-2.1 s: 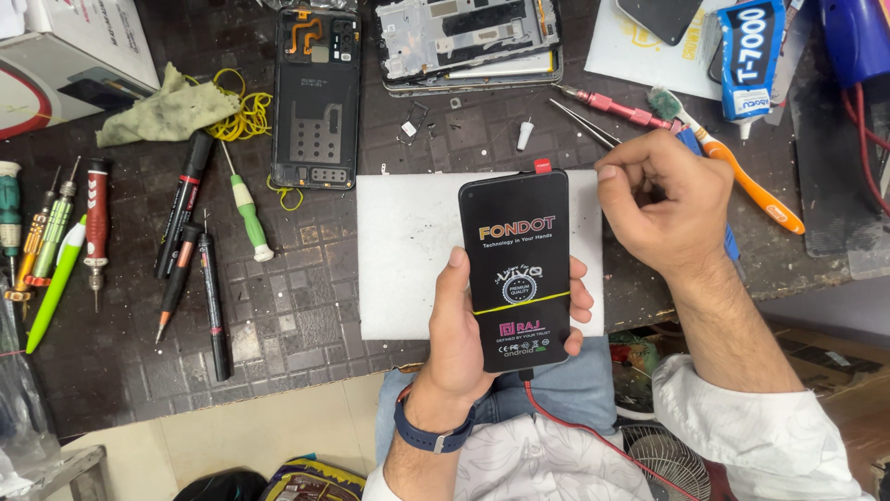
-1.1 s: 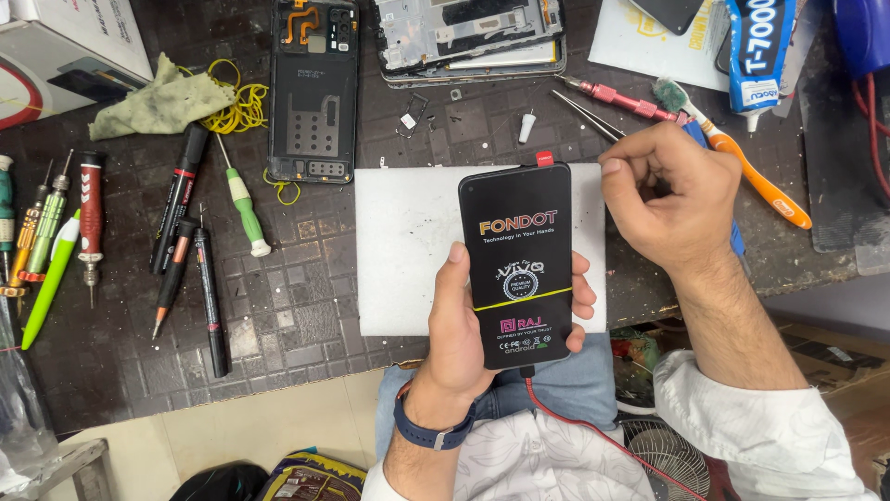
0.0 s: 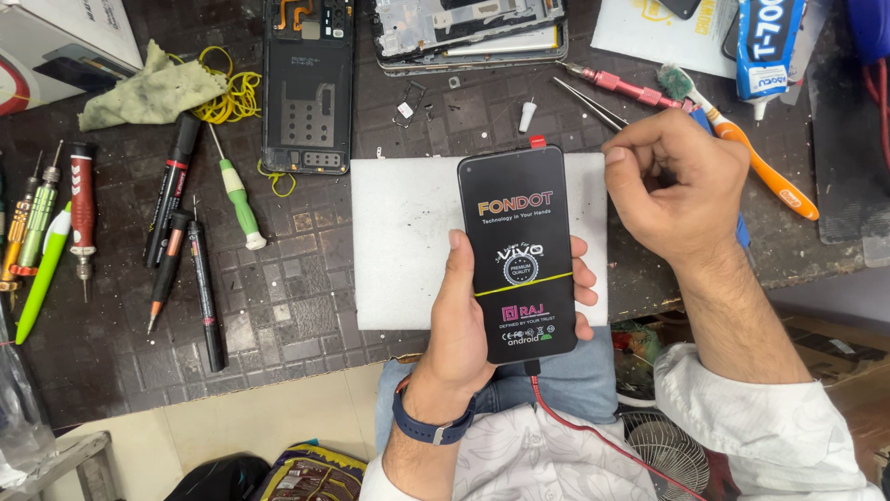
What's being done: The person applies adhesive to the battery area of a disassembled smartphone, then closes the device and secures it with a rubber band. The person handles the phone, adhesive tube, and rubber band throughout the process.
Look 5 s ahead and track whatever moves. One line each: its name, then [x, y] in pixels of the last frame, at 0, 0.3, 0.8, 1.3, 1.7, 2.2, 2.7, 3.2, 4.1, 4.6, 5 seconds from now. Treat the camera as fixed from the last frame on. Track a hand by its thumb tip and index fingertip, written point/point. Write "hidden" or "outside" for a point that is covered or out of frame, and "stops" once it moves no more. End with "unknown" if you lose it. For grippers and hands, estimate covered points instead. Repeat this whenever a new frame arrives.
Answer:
black smartphone with printed screen film and yellow rubber band: [517, 255] [517, 256] [518, 259] [516, 258] [517, 257] [518, 258] [518, 258] [516, 258] [518, 257] [534, 260] [526, 273]
left hand: [449, 228]/[575, 244] [449, 228]/[571, 241] [451, 230]/[568, 238] [450, 230]/[568, 235] [452, 231]/[567, 233] [449, 232]/[566, 232] [447, 232]/[573, 240] [449, 233]/[567, 235] [457, 233]/[570, 235] [528, 263]/[587, 241] [515, 280]/[579, 257]
right hand: [619, 146]/[625, 159] [620, 146]/[625, 161] [621, 147]/[625, 160] [618, 147]/[623, 155] [617, 147]/[621, 153] [618, 148]/[622, 158] [619, 147]/[623, 157] [618, 148]/[623, 159] [618, 147]/[622, 159] [574, 201]/[576, 165] [577, 195]/[582, 179]

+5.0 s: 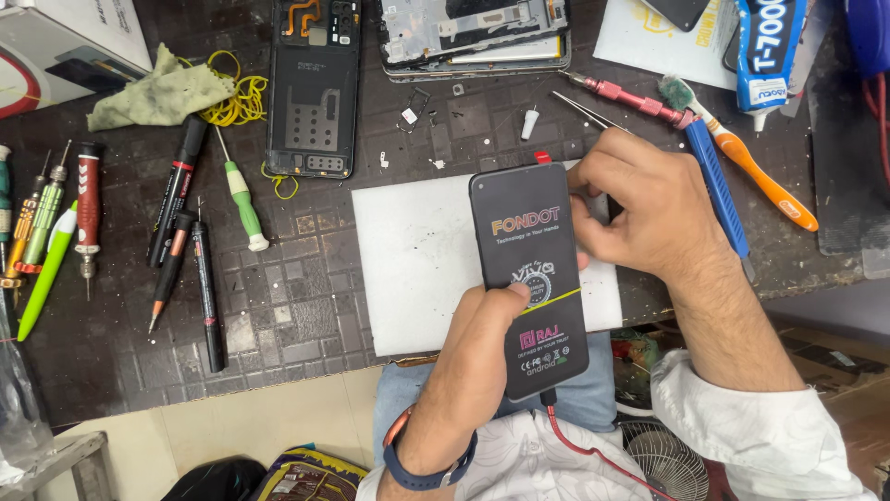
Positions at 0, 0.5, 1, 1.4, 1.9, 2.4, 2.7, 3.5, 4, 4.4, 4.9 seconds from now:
black smartphone with printed screen film and yellow rubber band: [528, 280] [524, 273] [525, 259] [528, 259] [523, 258] stops
red charging cable: [597, 454] [598, 456] [614, 427] stops
left hand: [518, 287]/[581, 264] [522, 277]/[530, 279] [539, 261]/[514, 266] [534, 255]/[500, 233] [529, 269]/[471, 232] [520, 302]/[463, 265] [454, 298]/[402, 267] [543, 383]/[527, 343] [463, 310]/[459, 299] [380, 258]/[388, 271] [298, 147]/[328, 196]
right hand: [579, 202]/[585, 186] [586, 190]/[577, 183] [584, 188]/[573, 181] [580, 178]/[562, 157] [579, 176]/[555, 155] [582, 176]/[557, 155] [582, 182]/[559, 162] [586, 180]/[568, 170] stops

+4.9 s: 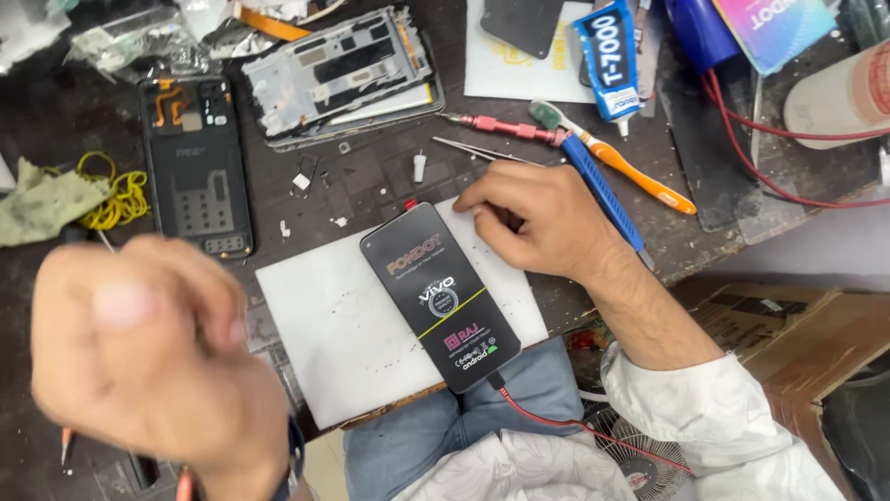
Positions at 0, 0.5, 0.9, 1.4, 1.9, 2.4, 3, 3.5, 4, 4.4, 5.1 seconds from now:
silver metal phone midframe: [337, 72] [337, 72] [337, 72] [337, 72] [312, 80] [320, 77] [320, 75] [323, 78] [322, 78] [325, 83] [320, 87]
left hand: [155, 257]/[208, 293] [289, 188]/[284, 232] [291, 183]/[286, 231] [221, 172]/[243, 227] [204, 167]/[230, 222] [206, 165]/[233, 223] stops
right hand: [481, 211]/[466, 205] [479, 205]/[464, 203] [487, 203]/[471, 199] [474, 188]/[471, 178] [422, 45]/[386, 35] [435, 57]/[393, 40] [437, 51]/[399, 40] [448, 58]/[433, 51] [449, 60]/[438, 60] [454, 62]/[444, 64] [449, 59]/[445, 67]

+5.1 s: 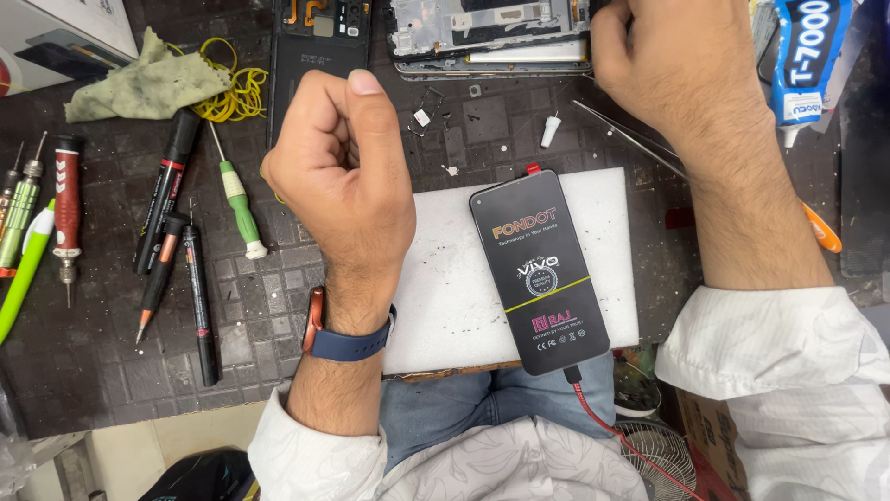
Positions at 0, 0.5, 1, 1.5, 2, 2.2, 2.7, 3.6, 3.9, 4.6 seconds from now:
left hand: [365, 74]/[376, 147] [439, 110]/[421, 165] [462, 136]/[436, 176] [460, 135]/[434, 175] [510, 186]/[489, 185] [500, 196]/[493, 186] [506, 217]/[489, 186] [514, 238]/[485, 187] [519, 257]/[484, 187] [521, 259]/[485, 187]
right hand: [633, 17]/[624, 25] outside/[628, 15] outside [576, 71]/[555, 79] [550, 183]/[523, 161] [544, 178]/[526, 160] [543, 184]/[537, 164] [570, 235]/[551, 224] [580, 240]/[559, 231] [573, 231]/[565, 219]

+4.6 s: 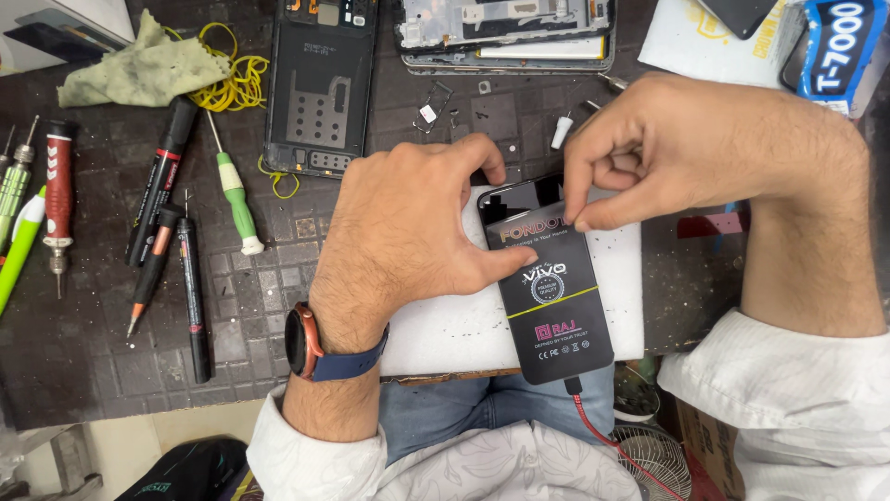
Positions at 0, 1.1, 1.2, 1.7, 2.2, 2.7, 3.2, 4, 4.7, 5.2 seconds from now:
right hand: [583, 232]/[574, 218] [565, 181]/[565, 163] [564, 180]/[564, 162] [567, 179]/[565, 159] [573, 175]/[565, 158] [569, 176]/[566, 160] [570, 167]/[562, 154] [561, 178]/[559, 149] [572, 183]/[562, 154] [571, 186]/[554, 167]

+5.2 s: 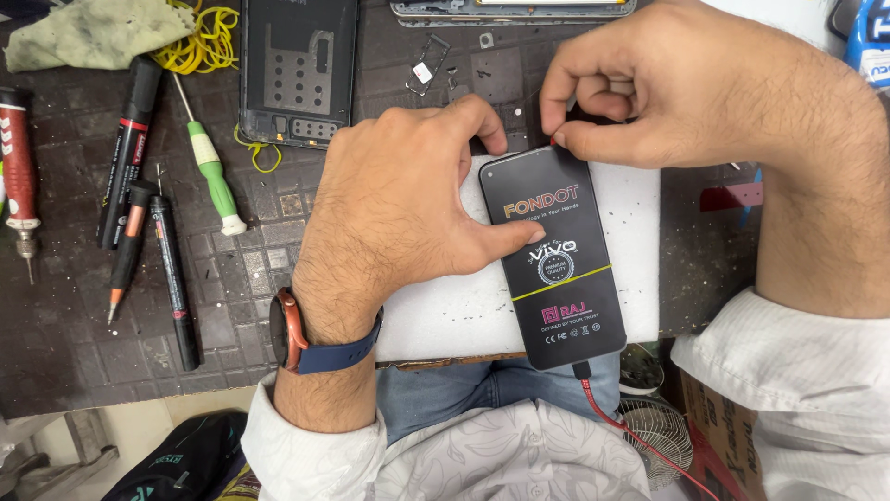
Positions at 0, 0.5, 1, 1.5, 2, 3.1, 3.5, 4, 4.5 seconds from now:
right hand: [579, 149]/[560, 128] [582, 139]/[558, 118] [582, 141]/[561, 132] [583, 143]/[558, 131] [585, 141]/[554, 126] [592, 138]/[564, 130] stops

